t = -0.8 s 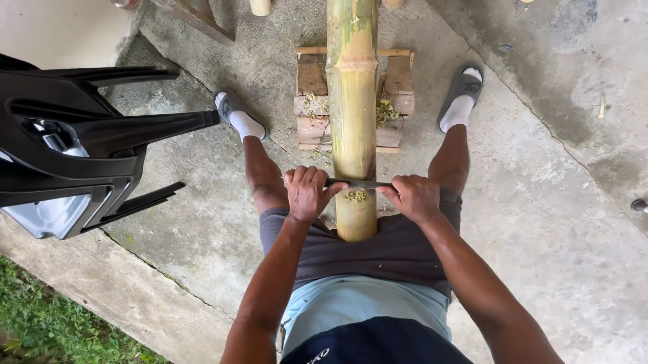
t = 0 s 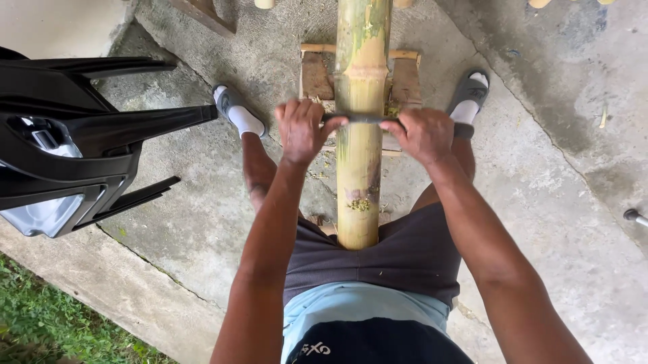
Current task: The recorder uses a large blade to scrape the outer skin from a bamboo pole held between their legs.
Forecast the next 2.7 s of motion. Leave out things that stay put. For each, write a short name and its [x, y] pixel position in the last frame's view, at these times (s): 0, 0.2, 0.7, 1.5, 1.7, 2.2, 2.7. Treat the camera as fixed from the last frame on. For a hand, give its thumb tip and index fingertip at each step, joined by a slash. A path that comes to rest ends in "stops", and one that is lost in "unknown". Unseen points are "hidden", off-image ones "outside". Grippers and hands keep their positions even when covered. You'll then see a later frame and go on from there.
large dark scraping blade: [371, 119] [368, 174] [370, 82] outside [363, 5] outside [369, 98]
left hand: [346, 121]/[318, 123] [344, 176]/[319, 177] [342, 85]/[316, 89] outside [334, 7]/[307, 13] outside [340, 101]/[313, 108]
right hand: [383, 126]/[409, 133] [378, 179]/[402, 183] [382, 89]/[410, 99] outside/[409, 2] [381, 19]/[417, 27] [391, 4]/[420, 14] [380, 105]/[408, 116]

